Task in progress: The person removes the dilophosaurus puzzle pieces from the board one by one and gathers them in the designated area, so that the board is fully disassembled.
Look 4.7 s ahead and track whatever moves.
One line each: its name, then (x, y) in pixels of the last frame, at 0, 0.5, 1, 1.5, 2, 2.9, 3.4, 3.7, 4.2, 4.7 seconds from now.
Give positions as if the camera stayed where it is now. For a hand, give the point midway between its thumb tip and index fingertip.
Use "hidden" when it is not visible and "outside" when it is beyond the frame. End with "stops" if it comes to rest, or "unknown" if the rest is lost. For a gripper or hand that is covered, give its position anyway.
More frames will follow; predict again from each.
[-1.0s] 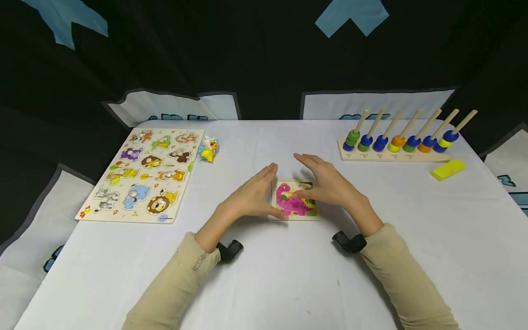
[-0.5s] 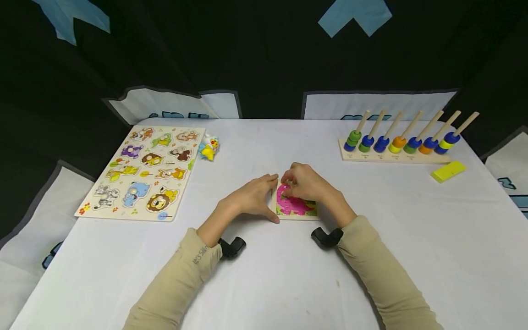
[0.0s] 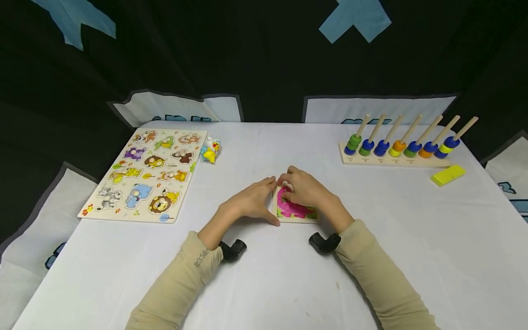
jigsaw piece with pink dinosaur head: (283, 191) (282, 189) (282, 188) (283, 186) (300, 173) (331, 161) (333, 166) (331, 178) (330, 182) (327, 186)
right hand: (273, 190) (274, 191) (275, 189) (274, 190) (289, 178) (321, 165) (323, 171) (324, 176) (324, 179) (322, 182)

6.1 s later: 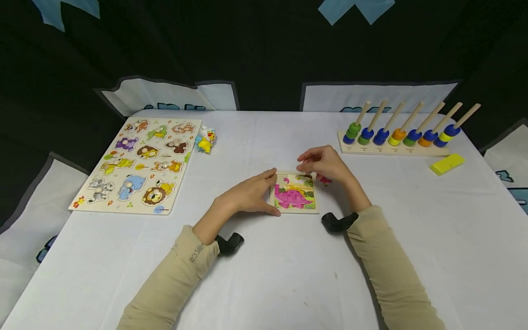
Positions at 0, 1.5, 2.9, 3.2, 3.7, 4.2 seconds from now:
right hand: (292, 165) (283, 179) (282, 179) (284, 180) (287, 183) (287, 183)

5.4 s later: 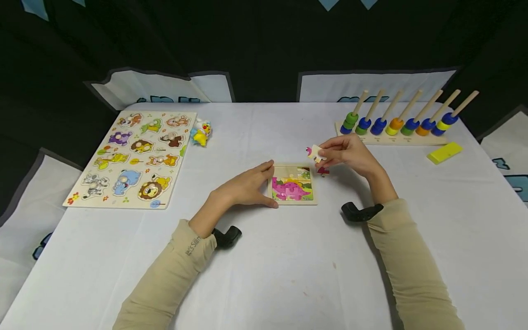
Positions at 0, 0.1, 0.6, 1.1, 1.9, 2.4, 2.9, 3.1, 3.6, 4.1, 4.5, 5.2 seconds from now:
cream jigsaw piece with pink tab: (316, 154) (321, 153) (341, 158) (351, 168) (345, 169) stops
right hand: (311, 152) (316, 151) (335, 151) (347, 162) (341, 165) (342, 166) (346, 167) (348, 167) (348, 163) (317, 157) (302, 171) (300, 175)

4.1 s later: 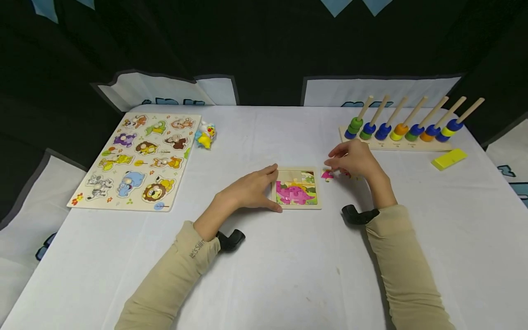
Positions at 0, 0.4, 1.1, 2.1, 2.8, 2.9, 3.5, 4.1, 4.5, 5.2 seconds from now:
jigsaw piece with green leaves: (308, 176) (308, 176) (307, 176) (306, 177) (308, 175) (308, 174) (310, 165) (317, 154) (337, 149) (372, 147)
right hand: (321, 161) (306, 175) (304, 178) (304, 179) (305, 175) (304, 175) (302, 163) (310, 151) (330, 144) (365, 142)

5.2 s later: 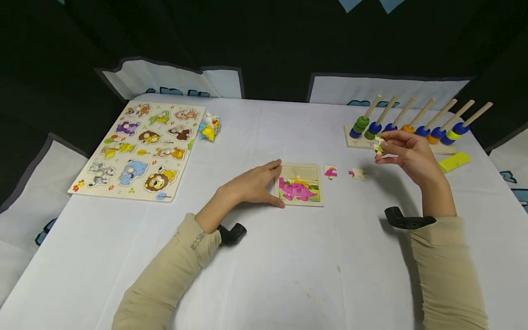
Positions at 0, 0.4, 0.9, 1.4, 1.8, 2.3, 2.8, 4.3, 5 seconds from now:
jigsaw piece with green leaves: (379, 147) (396, 158) (389, 173) (389, 175) (389, 176) (380, 177) stops
right hand: (371, 141) (386, 153) (382, 169) (381, 171) (382, 171) (374, 172) stops

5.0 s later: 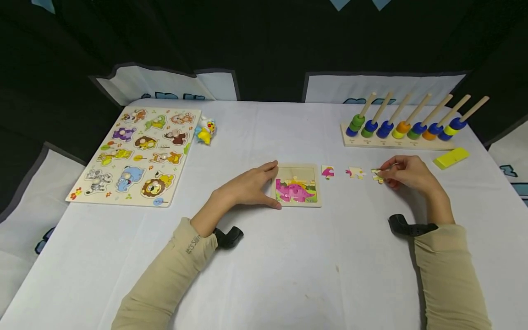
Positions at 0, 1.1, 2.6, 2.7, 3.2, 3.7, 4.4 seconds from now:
right hand: (373, 171) (372, 172) (309, 161) (299, 165) (276, 184) (276, 186) (274, 182)

